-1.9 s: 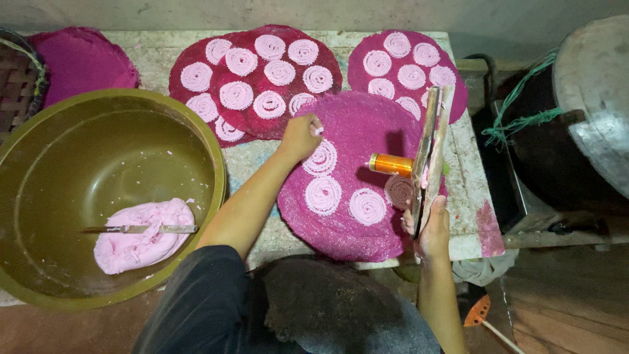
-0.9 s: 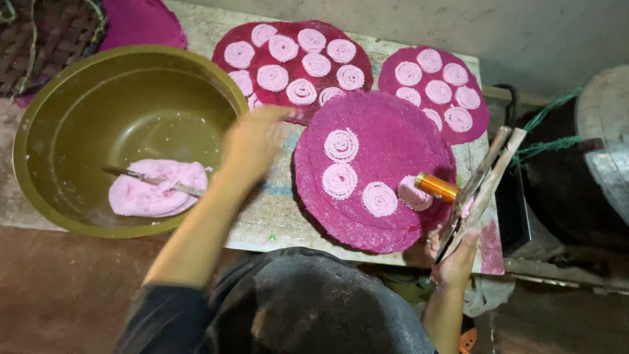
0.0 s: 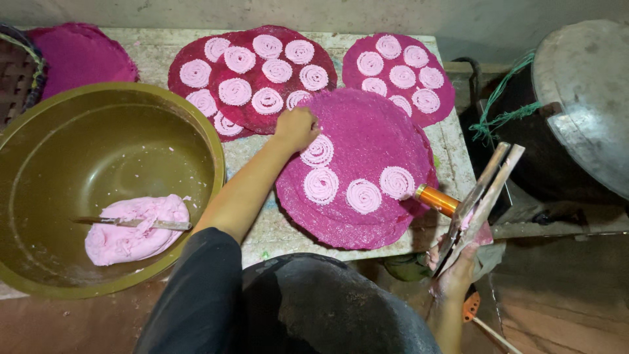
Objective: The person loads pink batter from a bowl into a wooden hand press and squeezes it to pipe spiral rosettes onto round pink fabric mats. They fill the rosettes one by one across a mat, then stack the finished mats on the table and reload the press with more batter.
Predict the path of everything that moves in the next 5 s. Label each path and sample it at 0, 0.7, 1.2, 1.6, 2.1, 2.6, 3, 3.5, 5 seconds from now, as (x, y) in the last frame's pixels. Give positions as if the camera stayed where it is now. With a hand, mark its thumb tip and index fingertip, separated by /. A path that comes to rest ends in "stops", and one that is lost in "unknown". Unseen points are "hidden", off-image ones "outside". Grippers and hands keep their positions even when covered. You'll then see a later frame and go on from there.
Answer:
wooden hand press with orange nozzle: (472, 214) (443, 178) (208, 286) (144, 329) (75, 220) (60, 223) (58, 233) (54, 227) (44, 205)
metal knife: (136, 223) (136, 223) (136, 223) (136, 223) (136, 223) (150, 220) (159, 209) (144, 204) outside
left hand: (321, 129)/(316, 124) (144, 220)/(131, 204) (228, 274)/(232, 258) (134, 311)/(142, 294) (95, 244)/(108, 239) (88, 229)/(69, 208) (91, 232)/(76, 220) (83, 224)/(56, 204) (64, 219)/(45, 190)
right hand: (480, 244)/(446, 236) (457, 212)/(427, 199) (251, 298)/(234, 245) (170, 323)/(205, 284) (136, 146)/(99, 127) (161, 206)/(161, 200) (178, 212)/(180, 205) (158, 202)/(168, 204) (71, 205)/(66, 186)

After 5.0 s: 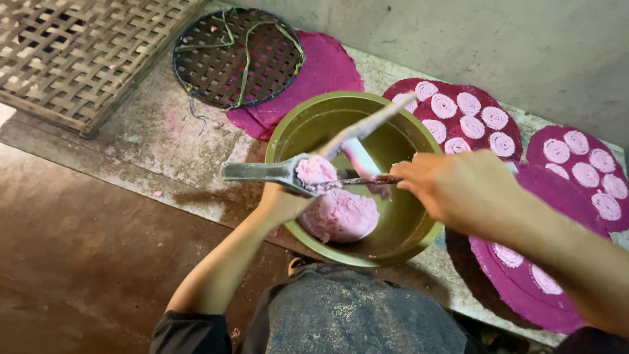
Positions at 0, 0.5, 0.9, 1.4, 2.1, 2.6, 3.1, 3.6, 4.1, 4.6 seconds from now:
wooden hand press with orange nozzle: (313, 171) (314, 169) (324, 165) (322, 161) (328, 162) (308, 139) (310, 133) (397, 193) (539, 316) (627, 268)
metal knife: (369, 180) (355, 176) (357, 168) (361, 158) (349, 166) (343, 170) (345, 174) (322, 206) stops
left hand: (323, 187)/(316, 160) (328, 179)/(327, 168) (329, 180)/(328, 136) (331, 176)/(330, 145) (333, 160)/(336, 130) (313, 136)/(303, 111) (319, 133)/(290, 88) (378, 221)/(385, 218) (527, 323)/(519, 294) outside
right hand: (406, 191)/(394, 174) (400, 189)/(387, 178) (366, 184)/(357, 169) (400, 176)/(383, 161) (366, 181)/(360, 169) (349, 187)/(346, 163) (352, 189)/(347, 171) (491, 173)/(438, 132) outside outside/(602, 290)

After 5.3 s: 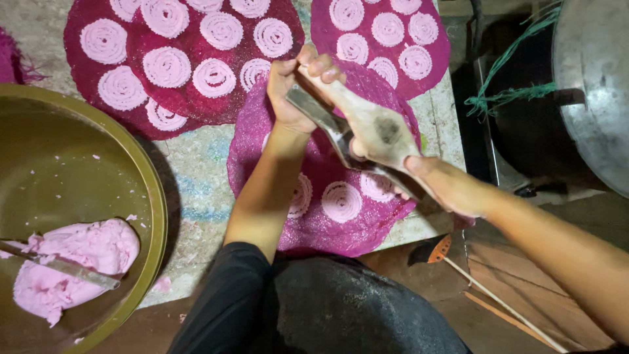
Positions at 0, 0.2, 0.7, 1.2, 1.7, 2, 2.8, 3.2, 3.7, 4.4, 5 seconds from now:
wooden hand press with orange nozzle: (374, 136) (382, 137) (402, 127) (401, 123) (407, 128) (374, 121) (418, 126) (440, 125) (463, 141) (419, 121) (448, 106)
left hand: (290, 59)/(302, 63) (297, 60)/(311, 66) (298, 34)/(322, 44) (301, 28)/(328, 38) (313, 32)/(339, 42) (275, 19)/(303, 33) (369, 136)/(381, 117) (345, 125)/(348, 117) (329, 123)/(341, 90) (360, 29)/(384, 45) (379, 9)/(400, 27)
right hand: (412, 161)/(398, 192) (428, 159)/(409, 187) (444, 150)/(424, 183) (441, 150)/(422, 183) (445, 151)/(431, 187) (410, 151)/(399, 189) (456, 158)/(426, 177) (469, 162)/(433, 166) (499, 182)/(445, 175) (445, 146)/(433, 173) (478, 130)/(464, 165)

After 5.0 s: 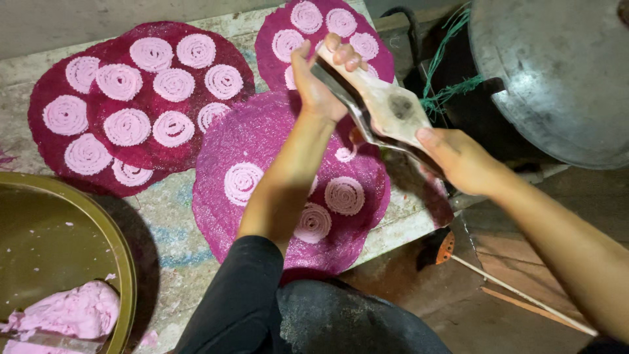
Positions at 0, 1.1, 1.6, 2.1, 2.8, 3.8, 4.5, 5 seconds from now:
wooden hand press with orange nozzle: (389, 114) (377, 107) (406, 118) (434, 136) (350, 134) (140, 198) (152, 198) (155, 200)
left hand: (306, 41)/(328, 52) (300, 28)/(322, 38) (336, 38)/(364, 44) (350, 135)/(366, 125) (367, 149)/(358, 121) (194, 179)/(177, 171) (203, 182)/(187, 171) (206, 183)/(192, 175)
right hand: (421, 131)/(421, 165) (409, 129)/(404, 158) (439, 138)/(428, 170) (476, 164)/(449, 186) (448, 153)/(401, 166) (361, 166)/(366, 162) (359, 161)/(367, 157) (356, 159)/(365, 154)

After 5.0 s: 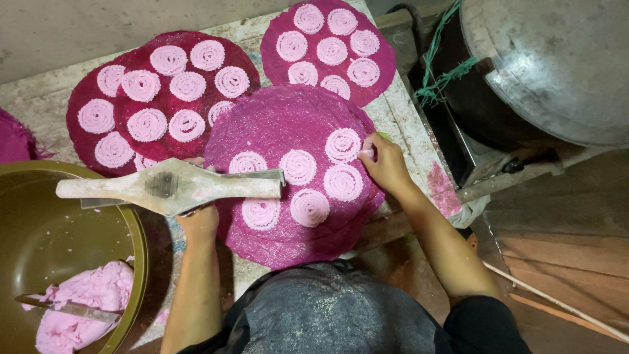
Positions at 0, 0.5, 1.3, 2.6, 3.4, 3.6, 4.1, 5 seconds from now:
wooden hand press with orange nozzle: (167, 187) (151, 197) outside (392, 203) (260, 196) (255, 203) (263, 198) (257, 193)
large round magenta mesh mat: (294, 176) (294, 176) (294, 176) (298, 170) (280, 190) stops
left hand: (213, 172)/(200, 165) (198, 185)/(180, 173) outside (236, 197)/(220, 178) (164, 164)/(189, 172) (169, 168)/(187, 181) (173, 158)/(190, 173) (168, 146)/(180, 163)
right hand: (357, 150)/(366, 144) (378, 125)/(382, 120) (103, 298)/(39, 304) (411, 248)/(371, 217) (298, 197)/(321, 219) (287, 209)/(308, 224) (296, 200)/(324, 221) (295, 197)/(316, 217)

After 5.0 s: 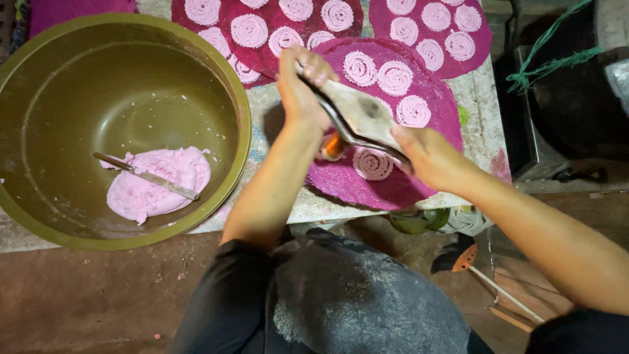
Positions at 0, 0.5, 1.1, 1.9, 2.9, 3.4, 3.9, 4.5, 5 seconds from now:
wooden hand press with orange nozzle: (360, 116) (349, 109) (404, 119) (423, 112) (458, 112) (203, 228) (166, 257) (73, 179) (60, 190)
metal knife: (145, 175) (145, 175) (145, 175) (145, 175) (145, 175) (145, 175) (145, 175) (145, 175) (178, 124)
left hand: (295, 44)/(300, 66) (291, 32)/(293, 56) (318, 82)/(338, 81) (341, 113)/(347, 106) (186, 109)/(175, 95) (225, 220)/(224, 186) (152, 252)/(163, 239) (109, 190)/(117, 191) (91, 168)/(17, 152)
right hand: (398, 128)/(399, 159) (386, 124)/(382, 144) (442, 138)/(433, 166) (454, 143)/(424, 163) (475, 159)/(436, 164) (271, 237)/(283, 196) (226, 250)/(246, 226) (163, 144)/(150, 114) (199, 129)/(205, 122)

